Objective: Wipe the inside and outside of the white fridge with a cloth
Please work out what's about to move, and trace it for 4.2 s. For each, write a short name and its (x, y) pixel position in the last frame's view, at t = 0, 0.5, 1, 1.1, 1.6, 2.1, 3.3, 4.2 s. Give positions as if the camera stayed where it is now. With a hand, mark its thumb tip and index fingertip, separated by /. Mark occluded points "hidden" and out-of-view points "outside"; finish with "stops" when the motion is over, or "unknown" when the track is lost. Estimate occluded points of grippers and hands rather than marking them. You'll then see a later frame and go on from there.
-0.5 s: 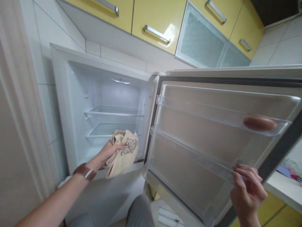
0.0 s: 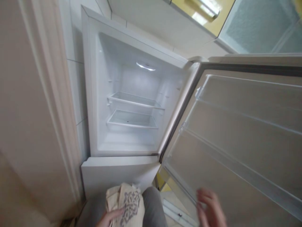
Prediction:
beige patterned cloth: (126, 205) (133, 213) (146, 215) (144, 214) (150, 212) (149, 159) hidden (135, 184)
left hand: (124, 209)/(125, 202) (122, 208)/(129, 199) (143, 218)/(144, 212) (142, 218)/(143, 211) (138, 214)/(139, 202) (154, 158)/(152, 154) unknown
right hand: (196, 204)/(198, 202) (141, 210)/(138, 204) outside/(149, 205) outside/(150, 205) (164, 217)/(161, 199) outside/(159, 222) outside (146, 176)/(138, 174)

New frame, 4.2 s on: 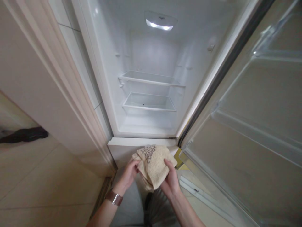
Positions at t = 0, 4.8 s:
beige patterned cloth: (154, 164) (150, 122)
left hand: (140, 161)/(141, 157) (137, 137)/(140, 125)
right hand: (164, 159)/(156, 155) (142, 129)/(144, 123)

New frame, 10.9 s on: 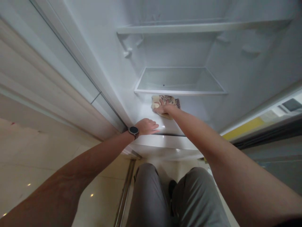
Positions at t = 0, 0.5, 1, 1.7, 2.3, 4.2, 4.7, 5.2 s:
beige patterned cloth: (165, 104) (161, 94) (156, 94) (163, 107) (187, 105) (191, 102) stops
right hand: (153, 111)/(158, 102) (149, 98)/(154, 95) (144, 101)/(148, 97) (158, 115)/(158, 109) (174, 108)/(179, 101) (182, 106)/(187, 102) unknown

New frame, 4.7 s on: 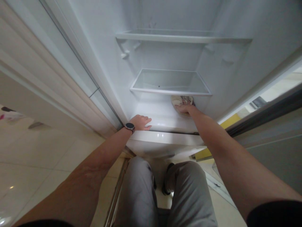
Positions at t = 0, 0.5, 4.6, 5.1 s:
beige patterned cloth: (183, 103) (183, 103) (182, 112) (162, 113)
left hand: (150, 126)/(148, 122) (151, 126)/(149, 123) (148, 142)/(148, 136) (149, 143)/(149, 136)

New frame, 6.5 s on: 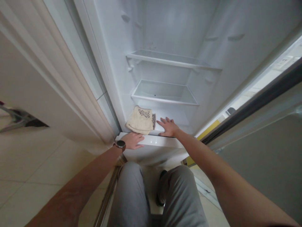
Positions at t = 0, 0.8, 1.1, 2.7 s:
beige patterned cloth: (141, 120) (144, 118) (143, 117) (147, 99)
left hand: (144, 146)/(141, 141) (148, 131)/(146, 116) (149, 126)/(147, 115) (156, 103)/(152, 102)

